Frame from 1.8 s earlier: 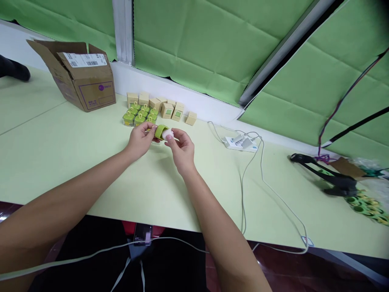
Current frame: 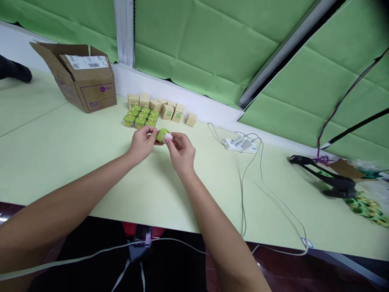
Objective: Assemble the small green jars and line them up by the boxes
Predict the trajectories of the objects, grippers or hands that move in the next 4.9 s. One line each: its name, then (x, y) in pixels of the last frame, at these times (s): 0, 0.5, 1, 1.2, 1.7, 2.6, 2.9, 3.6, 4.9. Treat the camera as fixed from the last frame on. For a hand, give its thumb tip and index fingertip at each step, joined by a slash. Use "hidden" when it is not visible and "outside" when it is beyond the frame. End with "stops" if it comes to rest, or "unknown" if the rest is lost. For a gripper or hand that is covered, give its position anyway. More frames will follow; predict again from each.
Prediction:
left hand: (162, 128)/(159, 134) (162, 128)/(159, 134) (162, 129)/(158, 133) (164, 129)/(159, 133) (164, 129)/(160, 135) (165, 132)/(162, 135) (165, 132)/(163, 135) (167, 133)/(163, 136) (167, 134)/(164, 138)
right hand: (166, 139)/(170, 136) (166, 139)/(169, 136) (167, 138)/(168, 135) (167, 138)/(169, 136) (166, 137)/(172, 135) (169, 134)/(168, 136) (171, 133)/(167, 136) (174, 132)/(167, 137) (167, 137)/(166, 138)

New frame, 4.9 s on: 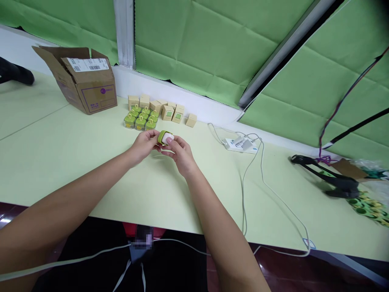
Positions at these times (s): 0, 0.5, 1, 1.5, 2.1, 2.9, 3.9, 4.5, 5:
green jar lid with loop: (162, 137) (163, 138) (162, 137) (162, 137) (161, 136) (162, 138) (170, 137) (174, 136) (172, 139)
left hand: (167, 135)/(164, 139) (167, 135)/(163, 139) (167, 136)/(163, 139) (168, 136)/(163, 140) (168, 135)/(162, 139) (167, 135)/(162, 139) (167, 145)/(173, 137) (170, 144)/(168, 129) (171, 142)/(167, 132)
right hand: (167, 137)/(166, 139) (167, 138)/(167, 138) (169, 136)/(167, 138) (169, 136)/(168, 137) (171, 136)/(168, 137) (169, 136)/(168, 137) (169, 136)/(172, 138) (174, 135)/(172, 137) (174, 135)/(175, 139)

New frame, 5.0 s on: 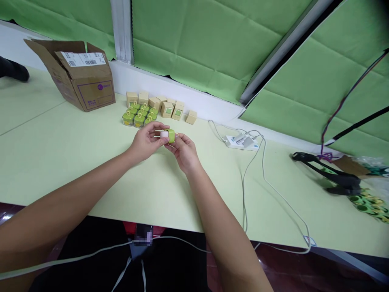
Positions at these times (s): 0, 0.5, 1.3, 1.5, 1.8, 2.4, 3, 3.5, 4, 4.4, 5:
green jar lid with loop: (171, 136) (183, 133) (173, 137) (171, 137) (169, 139) (166, 140) (167, 139) (167, 138) (166, 139) stops
small white jar insert: (165, 135) (176, 132) (168, 138) (167, 140) (165, 142) hidden hidden hidden hidden hidden hidden
clear plastic jar base: hidden (156, 136) (157, 143) (160, 144) (162, 144) (162, 144) (163, 142) (166, 144) (164, 148) stops
left hand: (170, 139)/(165, 129) (160, 138)/(158, 125) (162, 151)/(162, 136) (163, 150)/(165, 138) (163, 150)/(167, 137) (165, 148)/(171, 135) (168, 145)/(171, 133) (168, 141)/(169, 133) (169, 141)/(170, 135) stops
right hand: (173, 133)/(174, 137) (185, 132)/(185, 134) (180, 133)/(178, 136) (178, 133)/(177, 137) (176, 135)/(175, 138) (171, 136)/(172, 139) (170, 135)/(172, 139) (170, 137)/(171, 139) (168, 140)/(168, 140) stops

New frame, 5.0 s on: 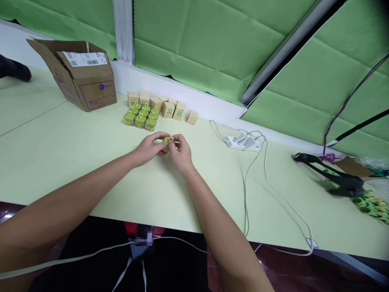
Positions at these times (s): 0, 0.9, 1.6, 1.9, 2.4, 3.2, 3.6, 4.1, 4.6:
green jar lid with loop: (167, 141) (166, 143) (183, 138) (186, 129) (187, 119) stops
clear plastic jar base: (166, 149) (165, 150) (181, 144) (185, 134) (186, 124) stops
green jar lid with loop: (150, 122) (150, 122) (150, 122) (150, 122) (150, 122) (153, 124) (163, 142) (182, 135) (176, 138)
clear plastic jar base: (150, 127) (150, 127) (150, 127) (150, 127) (150, 127) (152, 130) (160, 146) (157, 139) (156, 136)
left hand: (172, 143)/(172, 137) (170, 143)/(171, 139) (165, 150)/(167, 152) (165, 151)/(167, 154) (165, 151)/(167, 154) (164, 149)/(163, 153) (167, 148)/(167, 135) (161, 142)/(159, 131) (158, 140)/(160, 131)
right hand: (169, 140)/(170, 142) (168, 140)/(169, 143) (185, 135)/(185, 138) (188, 126)/(188, 128) (192, 118)/(192, 118) (160, 123)/(154, 121) (168, 137)/(168, 136) (183, 134)/(186, 134) (176, 135)/(181, 136)

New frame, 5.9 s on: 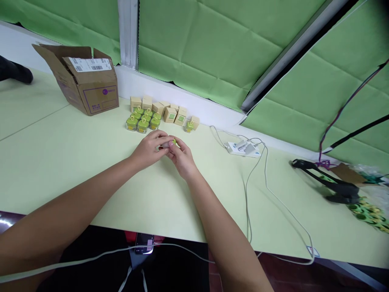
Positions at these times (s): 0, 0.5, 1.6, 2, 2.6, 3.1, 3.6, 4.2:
green jar lid with loop: (174, 143) (170, 143) (177, 142) (173, 144) (172, 145) (181, 143) stops
small white jar insert: (166, 144) (164, 146) (168, 145) (162, 146) (160, 146) (160, 149) (165, 152) (161, 149)
left hand: (168, 146)/(175, 140) (166, 148)/(170, 143) (170, 149)/(173, 142) (168, 150)/(170, 145) (167, 146)/(168, 145) (166, 153)/(167, 147) (166, 157)/(168, 153) (164, 151)/(162, 146)
right hand: (169, 141)/(168, 137) (167, 142)/(165, 140) (173, 142)/(174, 138) (172, 142)/(172, 139) (173, 140)/(170, 140) (182, 134)/(182, 141) stops

